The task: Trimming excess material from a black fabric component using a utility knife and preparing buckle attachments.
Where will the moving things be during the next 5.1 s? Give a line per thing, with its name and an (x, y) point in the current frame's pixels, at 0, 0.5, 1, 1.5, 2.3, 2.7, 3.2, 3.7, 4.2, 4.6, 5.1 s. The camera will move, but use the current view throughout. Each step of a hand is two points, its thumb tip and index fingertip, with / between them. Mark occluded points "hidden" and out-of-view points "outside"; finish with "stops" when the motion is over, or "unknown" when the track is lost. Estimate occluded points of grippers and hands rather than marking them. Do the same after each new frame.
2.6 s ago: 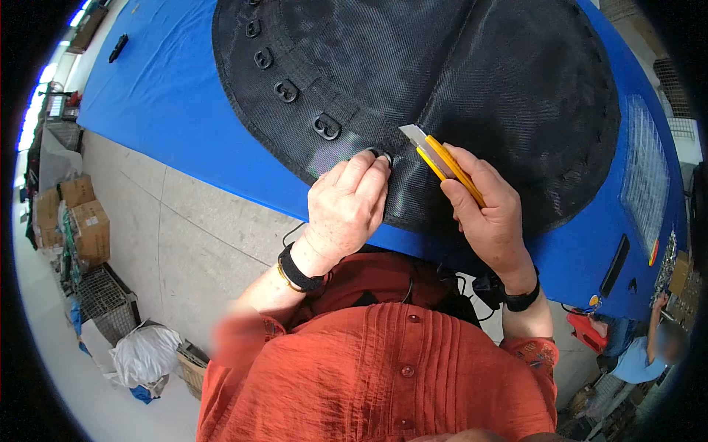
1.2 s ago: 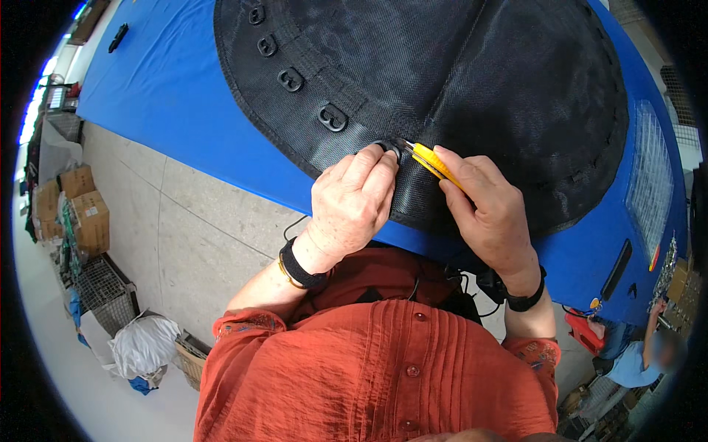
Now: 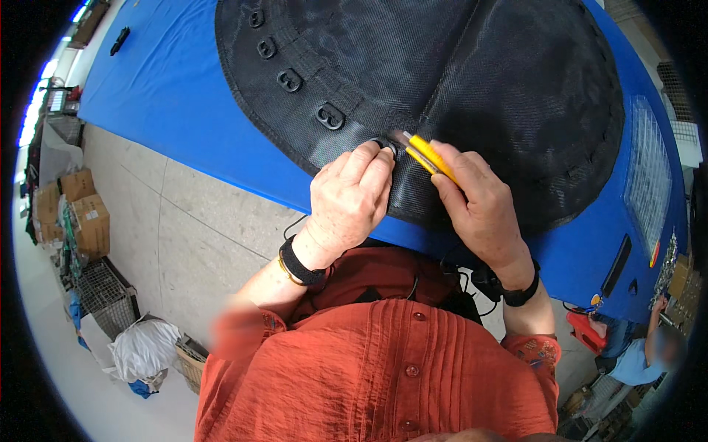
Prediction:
right hand: (438, 177)/(438, 143) (439, 180)/(435, 148) (438, 178)/(432, 146) (439, 178)/(433, 144) (439, 178)/(433, 144) (434, 175)/(429, 141) stops

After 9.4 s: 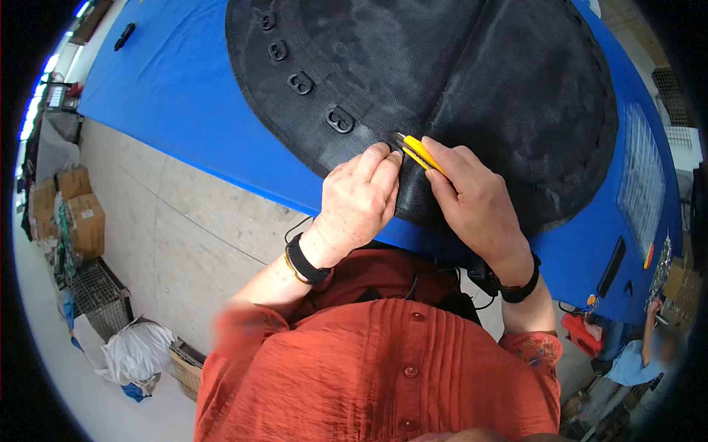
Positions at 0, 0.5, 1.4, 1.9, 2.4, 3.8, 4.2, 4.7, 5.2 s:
yellow utility knife: (425, 157) (428, 159) (429, 166) (426, 162) (426, 163) (423, 159) (443, 152) stops
left hand: (392, 170)/(399, 154) (394, 169)/(400, 156) (391, 170)/(398, 158) (390, 173)/(397, 160) (391, 175)/(398, 160) (392, 173)/(398, 158) (390, 172)/(396, 160) (380, 176)/(396, 153) (387, 168)/(379, 155)
right hand: (433, 172)/(429, 142) (434, 175)/(430, 145) (435, 181)/(435, 150) (433, 179)/(432, 147) (434, 179)/(431, 147) (433, 177)/(428, 148) (447, 167)/(445, 137) (443, 165)/(443, 140) (444, 162)/(441, 140)

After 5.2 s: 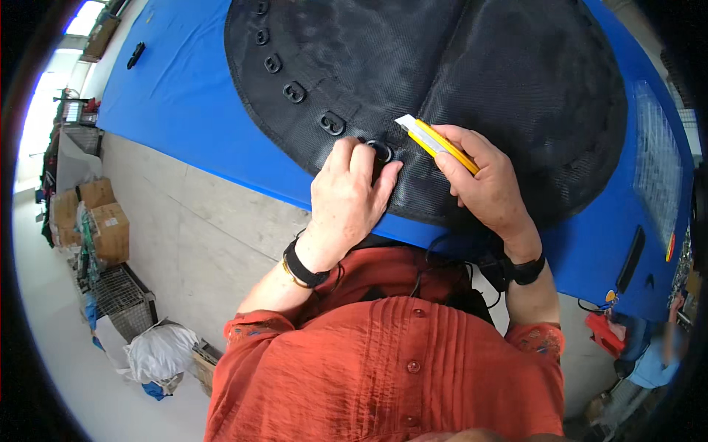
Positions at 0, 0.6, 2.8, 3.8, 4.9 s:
yellow utility knife: (437, 144) (435, 143) (421, 155) (421, 158) (432, 150)
black plastic buckle: (378, 151) (361, 139) (385, 153) (380, 154) (380, 158)
left hand: (386, 165)/(376, 152) (360, 145)/(355, 145) (386, 172)/(380, 168) (385, 172)/(377, 168) (378, 171)/(371, 171)
right hand: (442, 155)/(438, 133) (436, 156)/(435, 133) (431, 167)/(423, 137) (429, 170)/(423, 141) (439, 163)/(436, 132)

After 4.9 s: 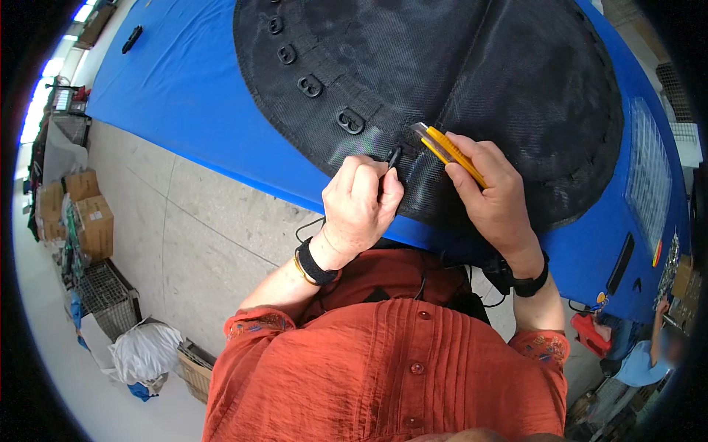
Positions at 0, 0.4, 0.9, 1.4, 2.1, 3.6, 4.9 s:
yellow utility knife: (448, 154) (478, 135) (492, 146) stops
black plastic buckle: (394, 158) (384, 144) (425, 179) (518, 86) (510, 97) (504, 100) (493, 98)
left hand: (391, 172)/(384, 171) (371, 154)/(363, 156) (408, 182)/(407, 184) (383, 172)/(404, 143) (383, 153)/(390, 138) (373, 161)/(378, 144) (389, 165)/(374, 162)
right hand: (452, 166)/(452, 136) (481, 147)/(485, 122) (437, 189)/(434, 165) (517, 91)/(512, 86) (513, 98)/(505, 96) (505, 100)/(499, 94) (494, 99)/(492, 96)

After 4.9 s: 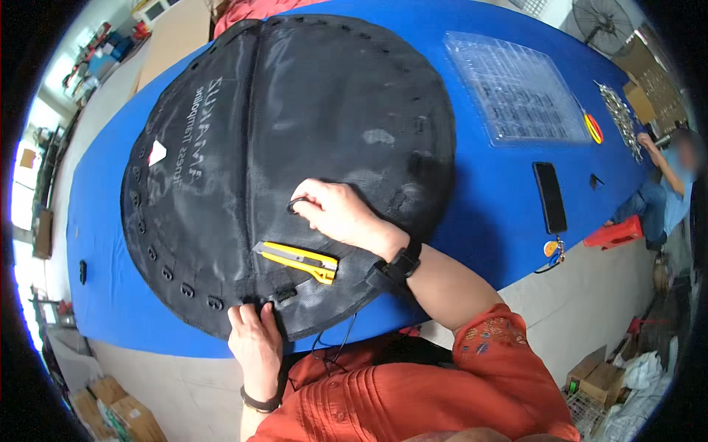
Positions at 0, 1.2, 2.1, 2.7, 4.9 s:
black plastic buckle: (297, 204) (287, 204) (309, 195) (314, 192) (299, 213)
left hand: (265, 307)/(255, 311) (251, 318)/(250, 313) (266, 317)/(262, 308) (277, 328)/(263, 308) (296, 227)/(292, 220)
right hand: (296, 206)/(297, 201) (287, 203)/(290, 200) (307, 196)/(305, 191) (315, 192)/(312, 188) (305, 215)/(296, 212)

